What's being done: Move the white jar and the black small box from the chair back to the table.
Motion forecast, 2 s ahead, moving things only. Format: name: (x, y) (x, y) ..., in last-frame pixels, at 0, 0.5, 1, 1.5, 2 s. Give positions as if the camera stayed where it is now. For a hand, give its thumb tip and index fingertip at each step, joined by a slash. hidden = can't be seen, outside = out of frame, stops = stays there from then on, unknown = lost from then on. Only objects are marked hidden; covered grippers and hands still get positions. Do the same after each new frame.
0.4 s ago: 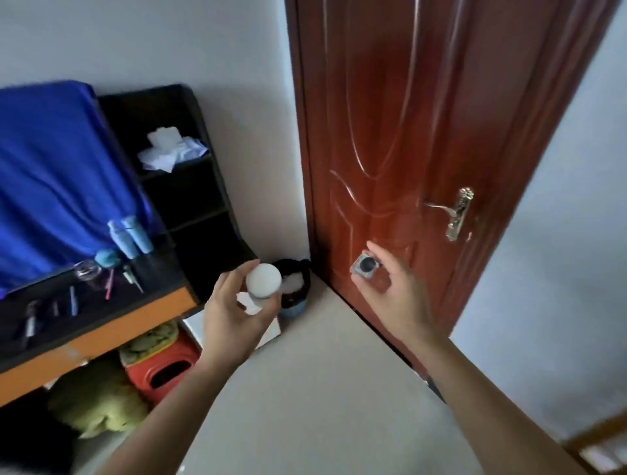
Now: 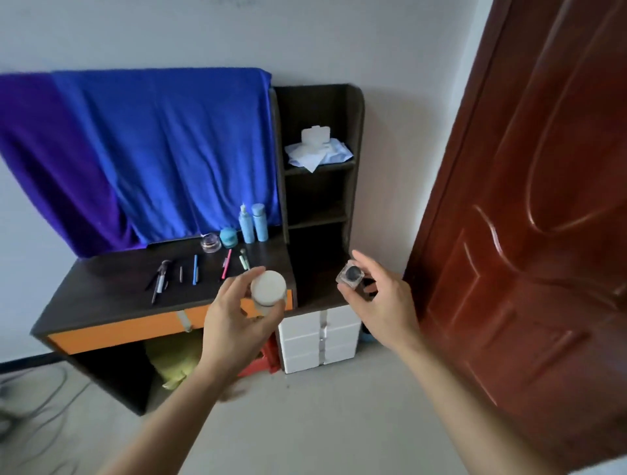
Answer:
white round jar: (268, 291) (235, 216) (191, 210) (155, 228) (150, 257)
small black box with clear casing: (352, 275) (289, 212) (239, 204) (195, 221) (181, 249)
left hand: (284, 305)/(267, 272) (247, 222)/(232, 206) (201, 214)/(187, 203) (162, 230)/(154, 223) (154, 260)/(148, 254)
right hand: (341, 286)/(353, 252) (284, 220)/(288, 198) (235, 211)/(236, 197) (190, 225)/(193, 217) (178, 252)/(180, 243)

